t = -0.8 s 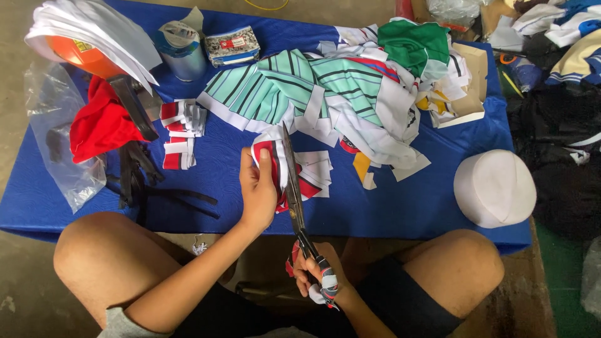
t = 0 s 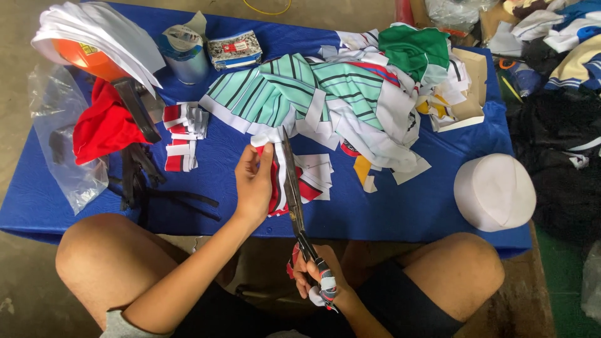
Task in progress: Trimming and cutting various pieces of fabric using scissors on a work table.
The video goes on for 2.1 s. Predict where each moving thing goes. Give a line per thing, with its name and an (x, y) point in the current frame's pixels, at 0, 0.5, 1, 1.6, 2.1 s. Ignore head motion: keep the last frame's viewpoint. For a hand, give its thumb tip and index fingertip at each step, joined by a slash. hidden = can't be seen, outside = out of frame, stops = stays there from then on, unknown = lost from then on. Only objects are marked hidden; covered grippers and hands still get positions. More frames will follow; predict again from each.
left hand: (268, 147)/(274, 143) (273, 152)/(280, 145) (273, 153)/(280, 144) (272, 152)/(280, 152) (277, 159)/(284, 155)
right hand: (305, 266)/(304, 271) (312, 266)/(305, 269) (310, 265)/(306, 270) (309, 268)/(318, 279) (319, 271)/(307, 271)

